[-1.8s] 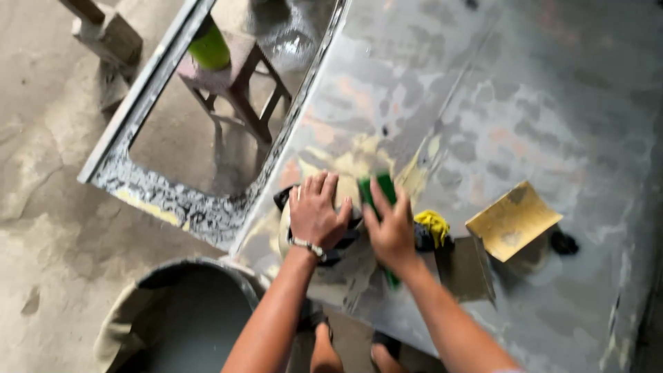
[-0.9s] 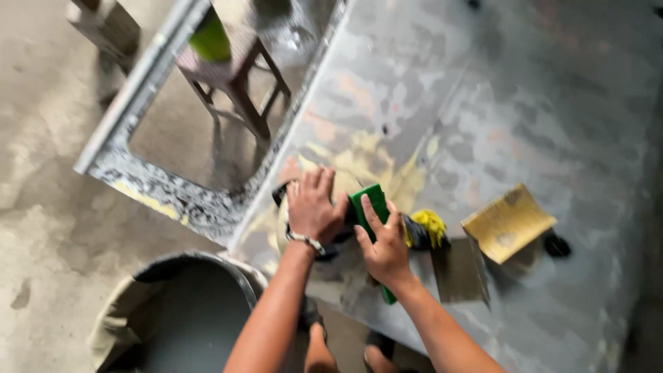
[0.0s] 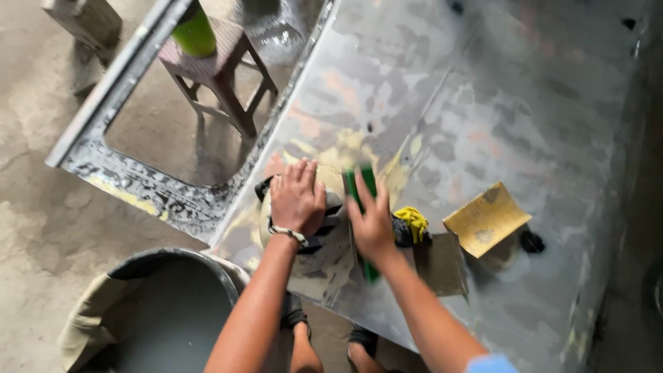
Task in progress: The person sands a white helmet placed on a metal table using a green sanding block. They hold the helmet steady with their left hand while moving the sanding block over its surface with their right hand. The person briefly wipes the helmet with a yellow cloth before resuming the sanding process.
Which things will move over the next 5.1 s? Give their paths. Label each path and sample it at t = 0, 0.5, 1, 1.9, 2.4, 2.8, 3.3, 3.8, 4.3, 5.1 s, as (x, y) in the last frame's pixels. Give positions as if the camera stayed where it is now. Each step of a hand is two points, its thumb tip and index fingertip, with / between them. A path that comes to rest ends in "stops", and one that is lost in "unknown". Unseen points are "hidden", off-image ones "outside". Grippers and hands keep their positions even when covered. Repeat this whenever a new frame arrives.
green sanding block with sandpaper: (365, 222) (382, 273) (386, 272) (365, 233) (366, 209) (364, 242) (369, 206) (364, 232) (365, 240) (367, 208)
left hand: (321, 185)/(313, 160) (331, 184)/(320, 157) (345, 186)/(320, 168) (339, 189)/(317, 165) (339, 194)/(316, 170) (339, 191)/(315, 165) (341, 193)/(318, 169) (338, 189)/(318, 165) (338, 186)/(317, 160) (337, 193)/(322, 166)
right hand: (349, 205)/(358, 177) (368, 250)/(376, 222) (386, 246)/(388, 221) (355, 206)/(369, 180) (359, 181)/(370, 161) (353, 215)/(366, 190) (360, 175)/(371, 157) (355, 205)/(370, 181) (358, 207)/(372, 184) (357, 180)/(366, 161)

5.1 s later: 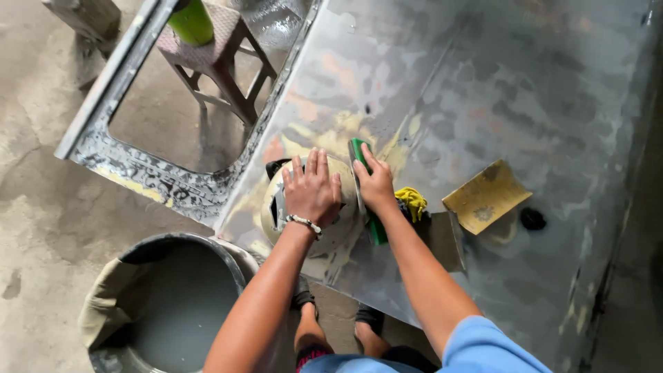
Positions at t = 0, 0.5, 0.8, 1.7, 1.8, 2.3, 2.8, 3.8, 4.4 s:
green sanding block with sandpaper: (368, 192) (367, 215) (370, 215) (365, 206) (371, 241) (370, 192) (371, 220) (370, 197) (380, 213)
left hand: (336, 177)/(320, 152) (337, 192)/(331, 158) (330, 184)/(318, 161) (331, 186)/(327, 166) (331, 184)/(325, 163) (335, 182)/(327, 162) (333, 183)/(328, 164) (340, 189)/(333, 175) (342, 184)/(333, 173)
right hand: (357, 164)/(365, 144) (352, 189)/(359, 164) (352, 191)/(357, 164) (350, 186)/(355, 159) (353, 205)/(359, 177) (355, 167)/(363, 144) (356, 196)/(364, 170) (346, 170)/(347, 146) (354, 186)/(351, 161)

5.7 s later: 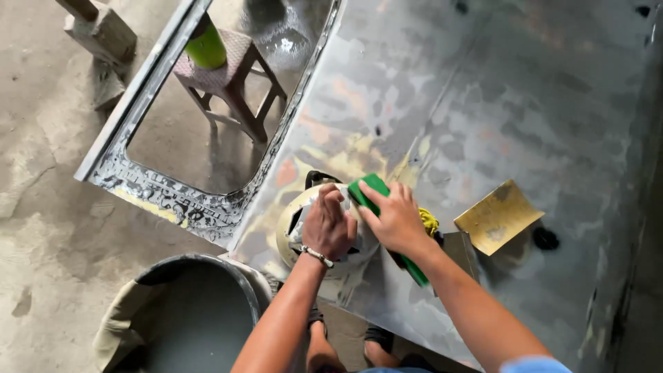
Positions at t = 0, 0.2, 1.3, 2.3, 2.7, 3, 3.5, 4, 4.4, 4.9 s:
green sanding block with sandpaper: (392, 229) (373, 204) (414, 283) (383, 259) (387, 259) (378, 215) (391, 236) (401, 261) (402, 258) (416, 264)
off-white vented helmet: (325, 231) (323, 223) (326, 224) (326, 230) (327, 225) (325, 221) (328, 220) (332, 223) (331, 223) (331, 213)
left hand: (345, 208)/(335, 190) (347, 209)/(338, 190) (354, 208)/(357, 196) (352, 208)/(353, 187) (355, 214)/(353, 188) (355, 215)/(354, 187) (364, 225)/(346, 174) (363, 251)/(341, 173) stops
right hand: (356, 195)/(355, 169) (349, 187)/(349, 163) (404, 257)/(407, 230) (365, 238)/(384, 206) (371, 241)/(385, 206) (360, 195)/(371, 167) (372, 220)/(376, 191) (380, 237)/(385, 207) (381, 229)/(384, 199) (402, 246)/(411, 218)

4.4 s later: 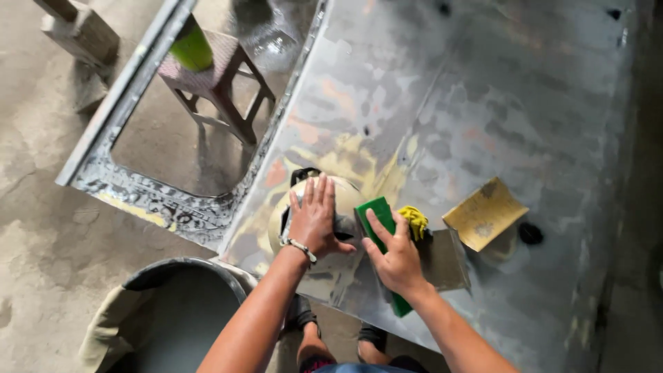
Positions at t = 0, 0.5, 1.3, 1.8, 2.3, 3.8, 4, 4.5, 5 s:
green sanding block with sandpaper: (387, 256) (402, 262) (380, 231) (375, 198) (372, 197) (365, 199) (363, 215) (345, 236) (371, 221)
left hand: (349, 249)/(325, 173) (351, 249)/(327, 175) (351, 246)/(324, 173) (349, 248)/(324, 174) (349, 249)/(325, 175) (352, 244)/(315, 179) (346, 244)/(315, 180) (342, 239)/(313, 181) (348, 255)/(315, 190)
right hand: (367, 228)/(369, 199) (387, 244)/(395, 217) (358, 206)/(358, 176) (354, 183)/(356, 156) (349, 184)/(351, 158) (343, 189)/(349, 162) (336, 202)/(342, 172) (335, 203)/(347, 177) (355, 193)/(369, 168)

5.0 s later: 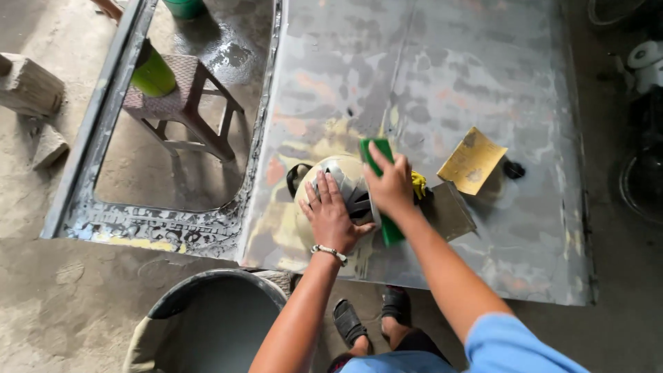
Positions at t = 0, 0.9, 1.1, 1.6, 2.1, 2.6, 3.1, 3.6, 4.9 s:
green sanding block with sandpaper: (383, 192) (376, 207) (386, 170) (381, 198) (380, 172) (379, 170) (392, 145) (378, 191) (343, 208)
left hand: (369, 230)/(325, 175) (362, 232)/(328, 175) (381, 227)/(326, 179) (359, 216)/(326, 182) (380, 227)/(330, 186) (372, 223)/(329, 184) (385, 228)/(325, 186) (353, 203)/(310, 191) (336, 207)/(335, 196)
right hand: (362, 170)/(369, 145) (356, 176)/(365, 149) (364, 148)/(376, 125) (358, 165)/(367, 139) (356, 152)/(366, 129) (357, 147)/(367, 125) (373, 124)/(385, 101) (369, 167)/(375, 144) (348, 178)/(328, 182)

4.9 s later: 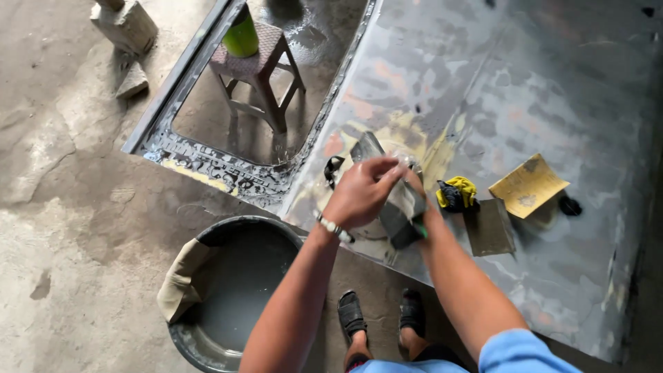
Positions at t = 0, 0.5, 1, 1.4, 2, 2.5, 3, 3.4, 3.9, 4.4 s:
green sanding block with sandpaper: (388, 191) (474, 156) (494, 181) (407, 193) (317, 266) (334, 239) (444, 149) (442, 155) (440, 161) (489, 152)
yellow and black cloth: (457, 195) (456, 187) (465, 154) (391, 151) (277, 260) (316, 217) (423, 136) (390, 138) (389, 144) (481, 158)
left hand: (396, 168)/(395, 161) (447, 196)/(451, 171) (462, 140)/(448, 135) (398, 146)/(384, 128) (290, 268)/(266, 260) (326, 206)/(325, 209) (425, 143)/(415, 133) (395, 132)/(376, 122) (387, 128)/(367, 127) (498, 173)/(468, 157)
right hand: (400, 163)/(380, 164) (475, 119)/(445, 128) (503, 148)/(475, 149) (398, 151)/(381, 137) (300, 243)/(293, 234) (317, 207)/(302, 208) (441, 114)/(420, 120) (465, 129)/(433, 133) (458, 132)/(427, 142) (510, 131)/(486, 130)

